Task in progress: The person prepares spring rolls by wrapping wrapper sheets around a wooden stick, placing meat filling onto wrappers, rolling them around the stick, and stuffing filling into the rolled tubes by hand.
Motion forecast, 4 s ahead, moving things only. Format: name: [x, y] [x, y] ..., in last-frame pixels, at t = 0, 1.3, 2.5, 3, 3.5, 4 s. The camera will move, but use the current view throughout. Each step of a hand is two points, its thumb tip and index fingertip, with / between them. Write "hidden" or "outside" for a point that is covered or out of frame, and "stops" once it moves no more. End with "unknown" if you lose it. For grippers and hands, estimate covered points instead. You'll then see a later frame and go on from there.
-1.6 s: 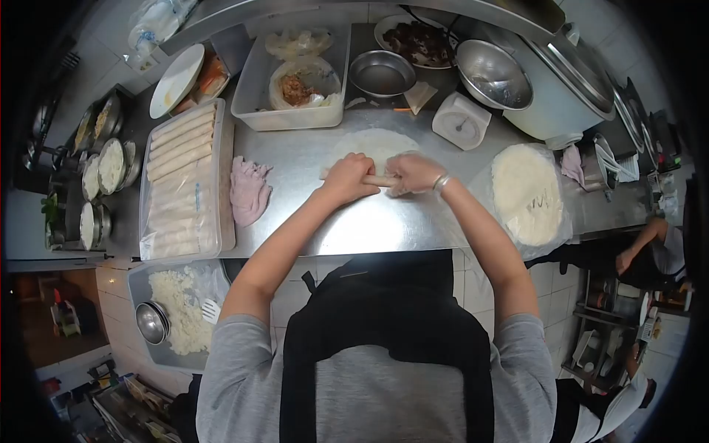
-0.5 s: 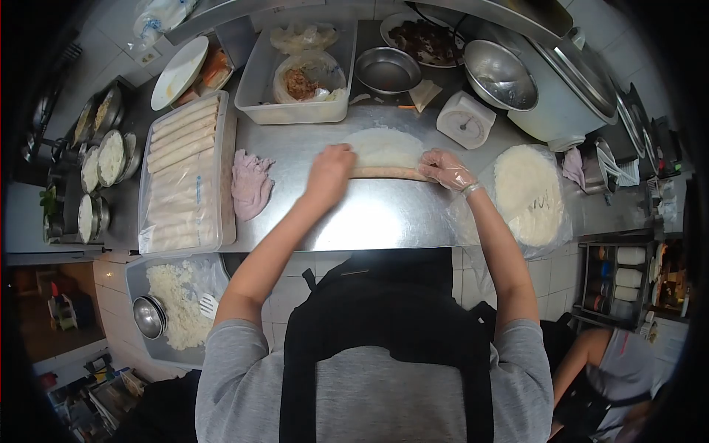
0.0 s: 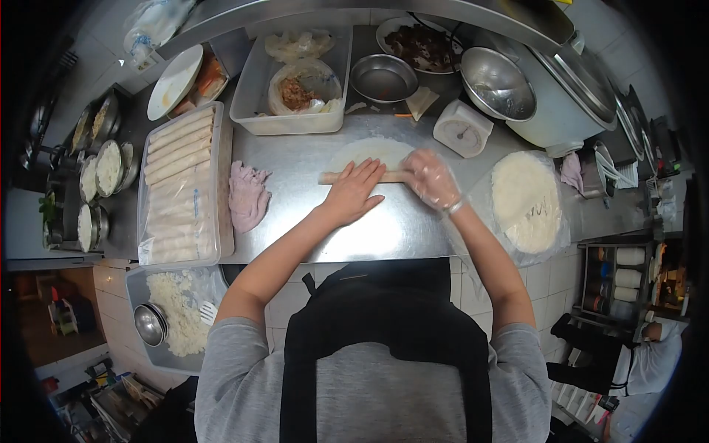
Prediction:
rolled spring roll: [374, 177] [369, 194] [365, 198] [364, 197] [367, 198] hidden
left hand: [381, 195]/[382, 162] [367, 207]/[382, 188] [378, 234]/[367, 197] stops
right hand: [408, 168]/[410, 163] [392, 197]/[389, 186] [367, 183]/[375, 167] [362, 181]/[375, 164] [356, 182]/[365, 163] [377, 78]/[381, 73]

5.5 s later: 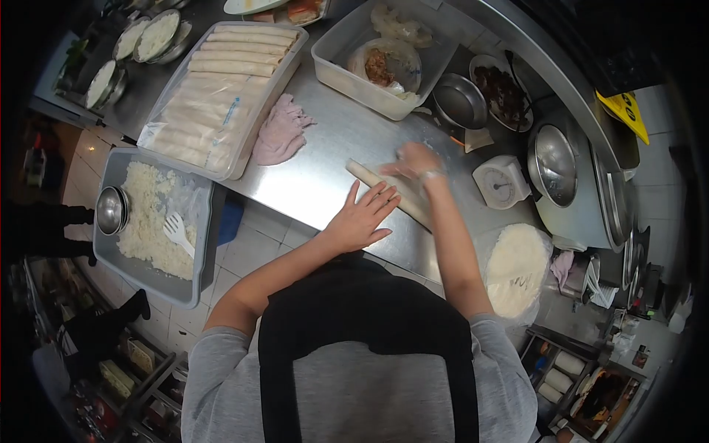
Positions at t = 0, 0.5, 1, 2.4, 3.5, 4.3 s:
rolled spring roll: hidden [395, 196] [396, 197] [413, 179] [466, 180] [454, 174]
right hand: [383, 172]/[404, 163] [375, 166]/[393, 152] [425, 207]/[443, 199] [429, 186]/[429, 181] [488, 223]/[507, 208] [495, 215]/[482, 168]

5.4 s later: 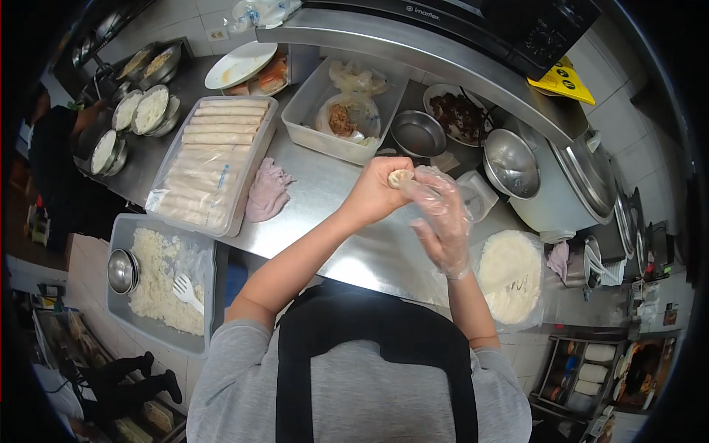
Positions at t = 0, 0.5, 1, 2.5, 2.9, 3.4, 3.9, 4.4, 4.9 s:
rolled spring roll: [398, 182] [391, 187] [391, 192] [376, 186] [381, 192] [380, 201] [378, 174] [376, 181] [379, 195]
left hand: [425, 188]/[411, 192] [415, 190]/[411, 192] [417, 200]/[409, 200] [400, 189]/[400, 188] [402, 195]/[403, 184] [411, 197]/[399, 203] [401, 177]/[389, 124] [406, 188]/[384, 191] [402, 196]/[390, 199]
right hand: [407, 218]/[408, 188] [434, 204]/[420, 176] [411, 202]/[400, 183] [394, 221]/[388, 207] [381, 209]/[385, 189] [399, 216]/[395, 193] [373, 208]/[382, 183] [401, 204]/[403, 174] [378, 207]/[383, 187]

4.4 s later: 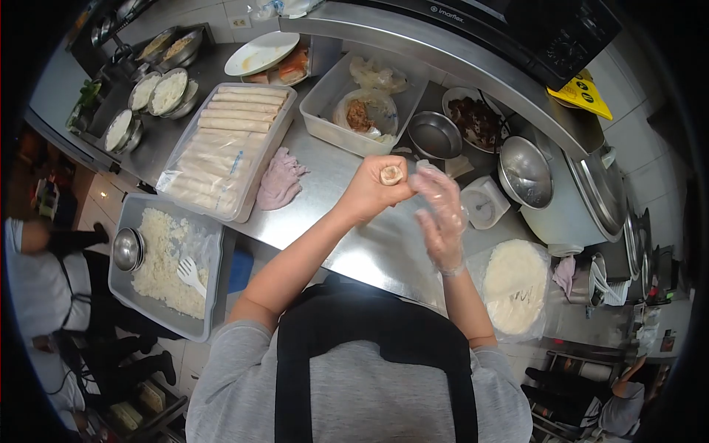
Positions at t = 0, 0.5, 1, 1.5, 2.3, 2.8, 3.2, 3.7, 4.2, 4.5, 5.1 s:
rolled spring roll: [390, 177] [392, 191] [340, 179] [223, 128] hidden hidden hidden hidden hidden hidden hidden
thin round wrapper sheet: hidden hidden hidden hidden hidden [513, 281] [513, 282] [372, 235] [369, 223] [368, 220] [369, 204]
left hand: [419, 187]/[398, 188] [414, 194]/[403, 197] [247, 153]/[257, 127] [170, 212]/[176, 197] [250, 171]/[263, 159] [431, 269]/[440, 266] [442, 255]/[448, 232] [341, 231]/[342, 218] [325, 207]/[326, 184] [322, 208]/[330, 198] [374, 248]/[378, 234]
right hand: [414, 202]/[418, 172] [390, 203]/[396, 184] [343, 204]/[332, 188] [218, 130]/[217, 115] [403, 166]/[406, 165] [490, 295]/[502, 291] [544, 287]/[544, 279] [438, 207]/[431, 198] [421, 223]/[432, 203] [416, 234]/[422, 224] [419, 221]/[418, 214]

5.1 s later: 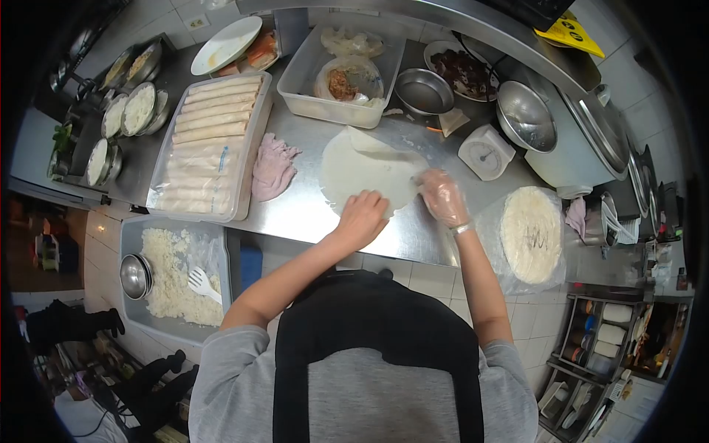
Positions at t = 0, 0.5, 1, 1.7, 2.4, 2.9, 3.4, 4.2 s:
thin round wrapper sheet: [369, 173] [365, 198] [384, 187] stops
portion of meat filling: hidden hidden hidden hidden [354, 88] [359, 73] [533, 108] [518, 127]
left hand: [384, 217]/[386, 202] [324, 229]/[326, 210] [330, 206]/[330, 188] [290, 184]/[286, 174] [289, 183]/[287, 174] [292, 184]/[289, 177] [294, 184]/[293, 175] [471, 150]/[467, 122]
right hand: [425, 181]/[423, 175] [414, 210]/[412, 201] [403, 119]/[403, 114] [326, 81]/[326, 75] [338, 95]/[341, 85] [357, 60]/[349, 55] [524, 111]/[536, 96] [585, 205]/[581, 192]

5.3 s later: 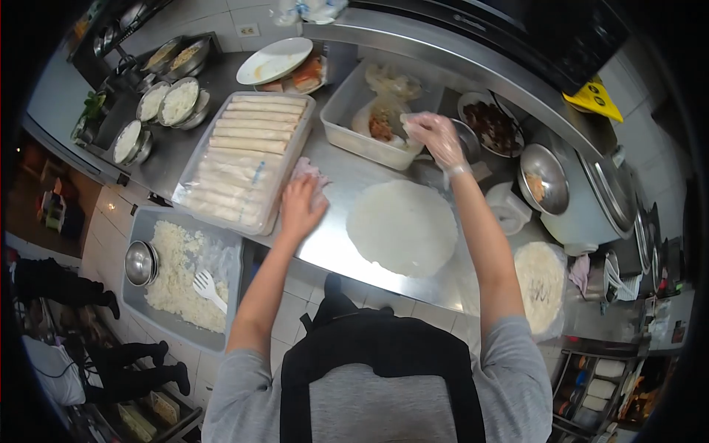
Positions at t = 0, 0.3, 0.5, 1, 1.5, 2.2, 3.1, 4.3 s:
portion of meat filling: hidden hidden hidden [395, 120] [544, 159] [574, 181] [546, 173] hidden
right hand: [409, 124]/[407, 122] [373, 130]/[379, 122] [374, 124]/[378, 114] [392, 109]/[392, 110] [532, 158]/[545, 142] [562, 174]/[562, 185] [533, 170]/[542, 182] [556, 164]/[560, 164]

